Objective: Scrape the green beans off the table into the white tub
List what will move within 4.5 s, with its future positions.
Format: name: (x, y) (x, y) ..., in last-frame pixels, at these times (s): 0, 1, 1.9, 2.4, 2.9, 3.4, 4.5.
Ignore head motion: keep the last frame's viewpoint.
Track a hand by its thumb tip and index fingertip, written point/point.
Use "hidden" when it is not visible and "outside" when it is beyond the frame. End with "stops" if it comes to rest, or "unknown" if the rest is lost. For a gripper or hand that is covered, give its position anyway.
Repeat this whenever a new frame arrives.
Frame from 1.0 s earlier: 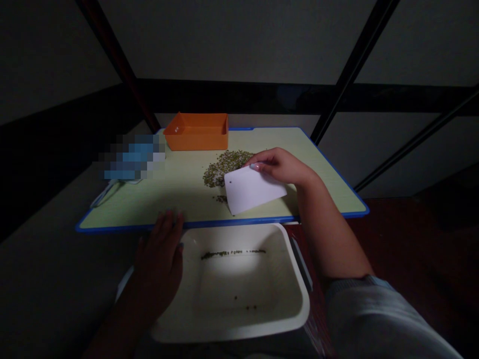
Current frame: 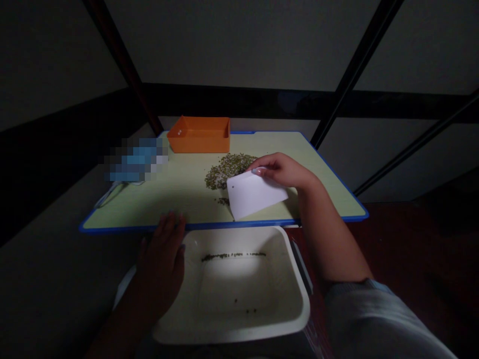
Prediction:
white plastic scraper: (256, 194) (266, 208) (223, 226) (233, 227) (279, 214) (274, 216) (278, 204)
right hand: (254, 172)/(247, 175) (283, 206)/(281, 210) (228, 260)/(206, 236) (242, 254)/(222, 235) (299, 219)/(292, 191) (296, 206)/(285, 197) (300, 198)/(292, 186)

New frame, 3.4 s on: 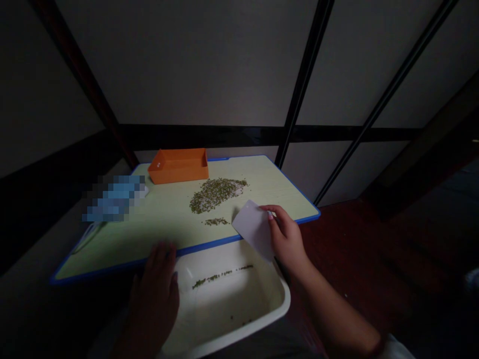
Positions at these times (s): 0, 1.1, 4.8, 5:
white plastic scraper: (254, 227) (257, 218) (270, 179) (270, 178)
right hand: (269, 216)/(261, 211) (272, 210)/(265, 201) (274, 164)/(277, 169) (275, 164)/(278, 170)

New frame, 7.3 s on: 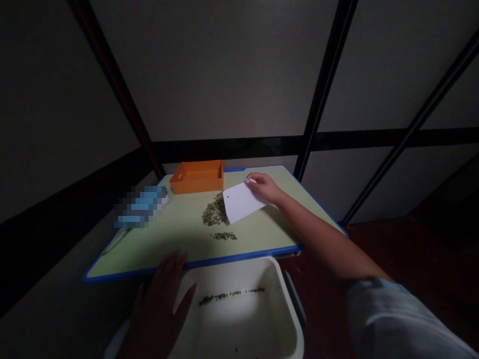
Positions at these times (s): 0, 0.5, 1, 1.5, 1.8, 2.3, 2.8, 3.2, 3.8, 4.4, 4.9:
white plastic scraper: (243, 200) (244, 208) (243, 211) (243, 213) (244, 213) (244, 213) (243, 214) (244, 214) (248, 208) (249, 214) (250, 212)
right hand: (244, 182)/(247, 185) (244, 189)/(247, 193) (242, 192)/(245, 195) (242, 193)/(245, 196) (242, 194)/(246, 197) (242, 194)/(246, 197) (241, 195)/(246, 198) (242, 195)/(247, 198) (249, 190)/(258, 194) (246, 195)/(254, 198) (249, 192)/(254, 196)

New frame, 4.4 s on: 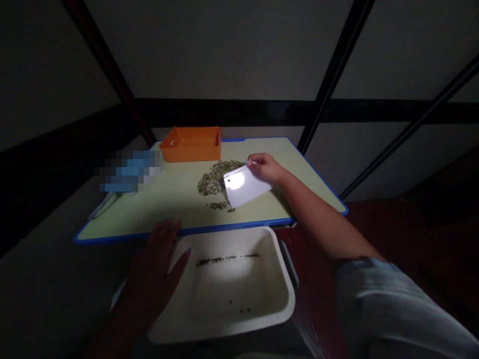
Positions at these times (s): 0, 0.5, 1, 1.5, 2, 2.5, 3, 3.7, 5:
white plastic scraper: (245, 184) (247, 183) (251, 178) (251, 176) (247, 180) (250, 182) (252, 185) (249, 182) (248, 191)
right hand: (243, 164)/(252, 169) (246, 161)/(252, 166) (251, 158)/(259, 164) (253, 156)/(261, 163) (249, 162)/(256, 167) (250, 164)/(255, 169) (243, 170)/(251, 172) (240, 168)/(248, 171) (240, 177)/(250, 180)

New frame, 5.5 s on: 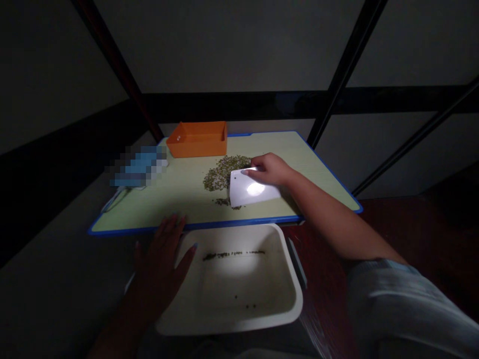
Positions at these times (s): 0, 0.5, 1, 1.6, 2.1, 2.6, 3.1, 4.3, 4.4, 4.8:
white plastic scraper: (253, 187) (249, 191) (244, 198) (240, 205) (240, 204) (238, 208) (246, 180) (255, 182) stops
small cluster of green beans: (226, 202) (229, 207) (238, 218) (237, 222) (237, 221) (237, 243) (232, 254) stops
right hand: (245, 172)/(256, 175) (242, 176)/(252, 178) (235, 183)/(244, 182) (232, 188)/(240, 187) (232, 187)/(239, 186) (229, 188)/(237, 187) (244, 163)/(250, 165) (248, 167)/(257, 171) stops

